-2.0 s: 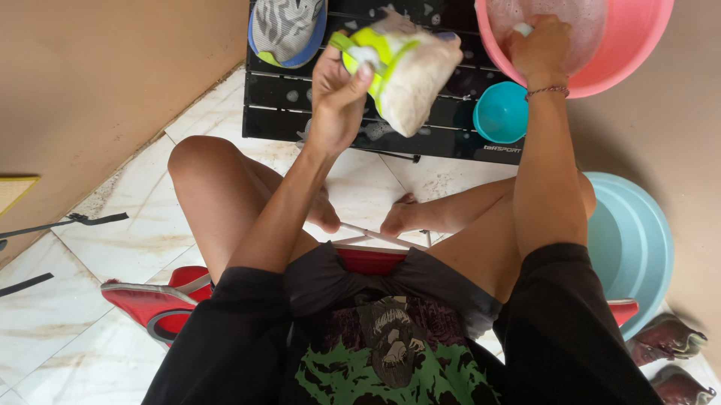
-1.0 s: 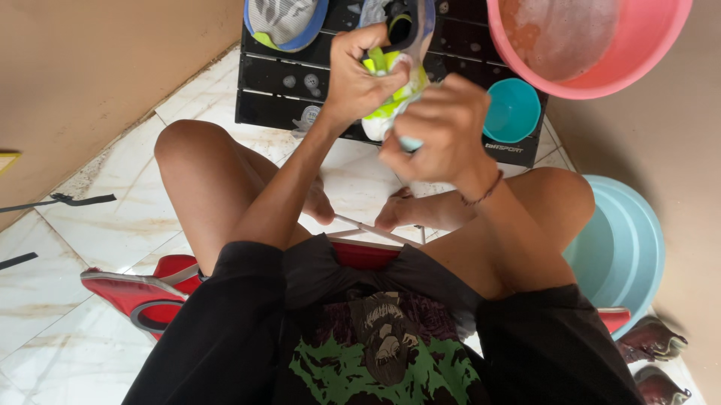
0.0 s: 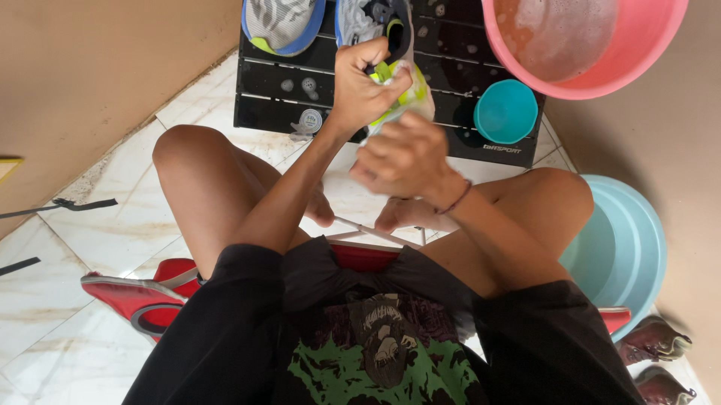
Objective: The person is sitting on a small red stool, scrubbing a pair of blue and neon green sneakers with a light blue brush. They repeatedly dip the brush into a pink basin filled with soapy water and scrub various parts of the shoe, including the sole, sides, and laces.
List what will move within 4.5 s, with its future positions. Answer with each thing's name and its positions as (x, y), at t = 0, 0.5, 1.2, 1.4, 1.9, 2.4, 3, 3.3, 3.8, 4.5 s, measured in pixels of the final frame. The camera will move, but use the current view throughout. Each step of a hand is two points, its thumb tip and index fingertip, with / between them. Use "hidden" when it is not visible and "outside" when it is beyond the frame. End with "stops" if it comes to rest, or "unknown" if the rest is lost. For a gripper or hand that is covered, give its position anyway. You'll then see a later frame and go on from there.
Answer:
grey, blue and neon green sneaker: (390, 51) (382, 50) (377, 45) (381, 50) (378, 47) (382, 50) (386, 61) (396, 73) (393, 76) (390, 65)
light blue scrub brush: (394, 135) (411, 113) (419, 98) (407, 113) (423, 97) (432, 93) (429, 84) (432, 75) (424, 77) (377, 123)
left hand: (404, 63)/(363, 73) (400, 58)/(360, 71) (398, 54)/(359, 69) (398, 53)/(359, 68) (394, 49)/(355, 67) (414, 53)/(371, 71) (372, 35)/(368, 81) (367, 46)/(351, 84) (351, 51)/(338, 89) (335, 59)/(324, 93)
right hand: (361, 146)/(379, 164) (390, 126)/(398, 142) (389, 125)/(401, 141) (379, 133)/(390, 151) (398, 121)/(404, 136) (423, 99)/(432, 117) (422, 93)/(441, 113) (441, 68)/(463, 88) (429, 68)/(452, 87) (379, 127)/(389, 140)

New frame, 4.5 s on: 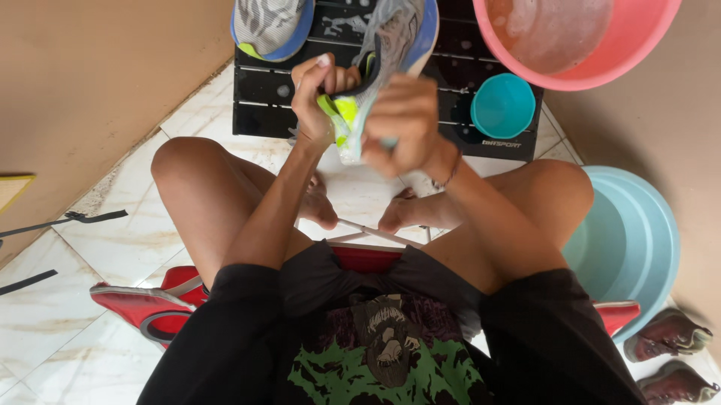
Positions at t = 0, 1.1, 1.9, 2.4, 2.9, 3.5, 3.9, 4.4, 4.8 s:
grey, blue and neon green sneaker: (383, 62) (371, 70) (380, 62) (385, 72) (389, 72) (390, 61) (388, 62) (389, 66) (386, 59)
light blue scrub brush: (372, 121) (411, 51) (407, 60) (406, 32) (408, 36) (365, 120) (366, 113) (360, 119) (372, 105)
left hand: (327, 59)/(319, 93) (301, 54)/(300, 93) (379, 108)/(361, 80) (390, 116)/(373, 57) (393, 119)/(367, 54) (359, 64)/(349, 91) (356, 62)/(370, 85) (356, 65)/(371, 66) (356, 61)/(369, 85)
right hand: (374, 125)/(384, 138) (402, 29)/(424, 64) (386, 51)/(404, 54) (406, 4)/outside (402, 12)/(423, 34) (356, 129)/(375, 147) (360, 122)/(375, 139) (351, 136)/(372, 151) (366, 102)/(384, 122)

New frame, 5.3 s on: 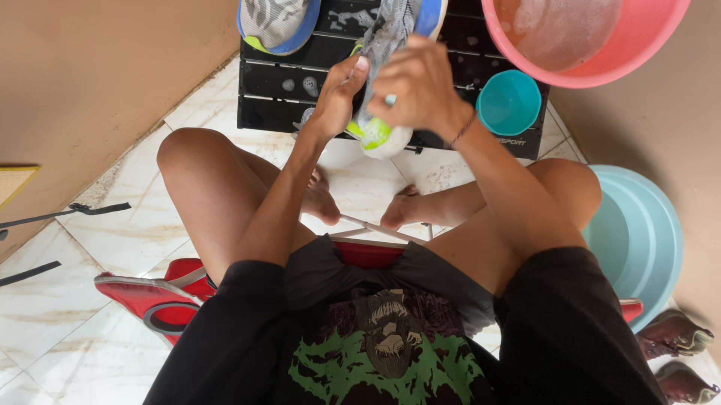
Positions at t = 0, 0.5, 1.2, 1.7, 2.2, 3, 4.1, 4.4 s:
grey, blue and neon green sneaker: (390, 58) (395, 60) (391, 57) (392, 55) (397, 55) (394, 49) (396, 90) (390, 93)
light blue scrub brush: (390, 94) (414, 69) (405, 75) (417, 66) (419, 64) (416, 65) (453, 54) (419, 85)
left hand: (363, 55)/(368, 83) (383, 74)/(375, 87) (400, 92)/(398, 73) (401, 90)/(398, 68) (400, 92)/(396, 69) (400, 87)/(396, 64) (380, 69)/(369, 24) (376, 71)/(370, 62)
right hand: (384, 83)/(400, 105) (405, 63)/(418, 78) (408, 44)/(407, 58) (417, 40)/(421, 47) (490, 311)/(412, 289) (417, 68)/(415, 65) (439, 44)/(445, 56) (407, 73)/(420, 89)

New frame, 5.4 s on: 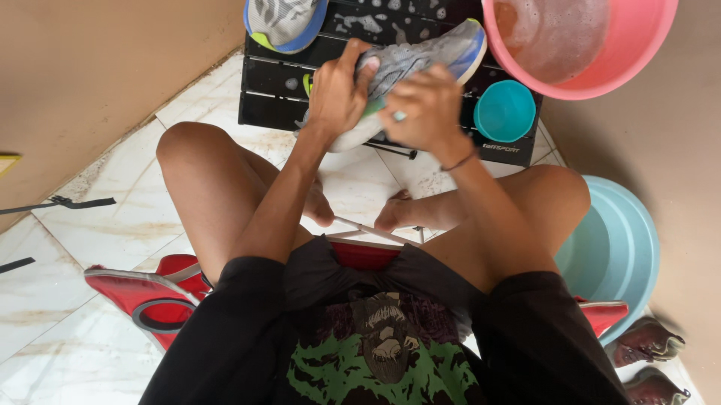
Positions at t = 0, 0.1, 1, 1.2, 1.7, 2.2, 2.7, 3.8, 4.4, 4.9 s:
grey, blue and neon green sneaker: (392, 81) (391, 82) (390, 77) (388, 75) (388, 78) (387, 77) (385, 85) (392, 79) (378, 68) (374, 68)
light blue scrub brush: (403, 111) (450, 75) (376, 122) (434, 82) (413, 102) (395, 97) (429, 57) (503, 32) (527, 41) (526, 34)
left hand: (371, 63)/(364, 55) (372, 62)/(365, 55) (367, 52)/(359, 52) (367, 51)/(360, 55) (371, 58)/(363, 56) (368, 60)/(358, 35) (367, 67)/(364, 31) (367, 77)/(366, 42) (382, 86)/(362, 71) (382, 62)/(374, 61)
right hand: (392, 98)/(397, 113) (435, 66)/(439, 80) (369, 117)/(376, 135) (425, 70)/(428, 86) (401, 90)/(408, 104) (354, 93)/(387, 99) (423, 26)/(437, 34) outside/(508, 17) (529, 28)/(544, 23) (528, 20)/(540, 12)

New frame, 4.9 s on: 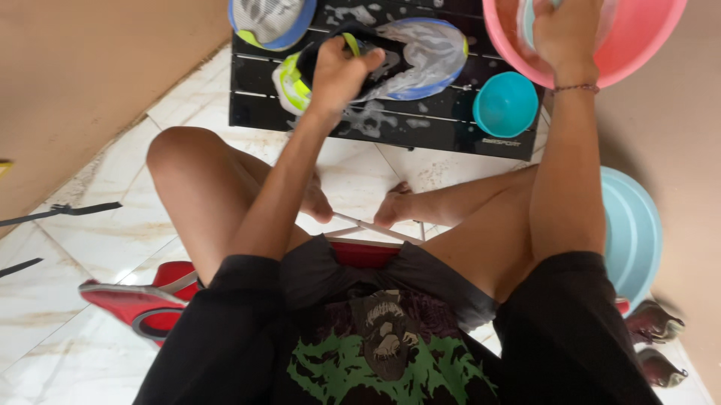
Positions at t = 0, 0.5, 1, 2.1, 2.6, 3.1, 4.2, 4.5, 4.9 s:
grey, blue and neon green sneaker: (374, 63) (379, 79) (380, 78) (380, 74) (380, 71) (383, 73) (374, 79) stops
light blue scrub brush: (535, 20) (491, 32) (432, 47) (433, 30) (446, 25) (440, 40) (413, 47) (417, 45) (411, 49)
left hand: (382, 57)/(374, 56) (386, 88)/(369, 79) (408, 59)/(418, 51) (408, 67)/(412, 56) (404, 69)/(397, 63) (378, 94)/(394, 50) (396, 113)/(394, 85) (393, 110)/(392, 93) (395, 111)/(393, 93)

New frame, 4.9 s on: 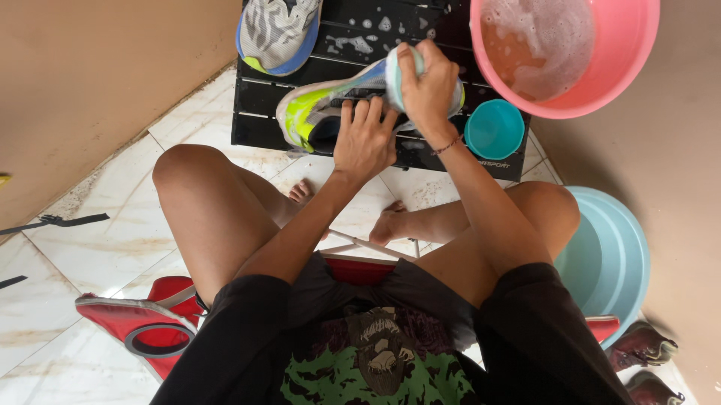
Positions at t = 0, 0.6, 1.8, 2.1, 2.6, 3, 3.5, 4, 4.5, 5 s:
light blue scrub brush: (403, 74) (403, 74) (420, 53) (413, 57) (403, 67) (410, 57) (403, 74) (402, 65) (409, 56) (408, 67)
right hand: (402, 45)/(413, 67) (405, 42)/(421, 66) (409, 33)/(422, 44) (407, 38)/(420, 56) (402, 35)/(414, 59) (403, 39)/(417, 57) (401, 40)/(419, 62) (398, 44)/(415, 58) (401, 41)/(414, 62) (398, 39)/(416, 65)

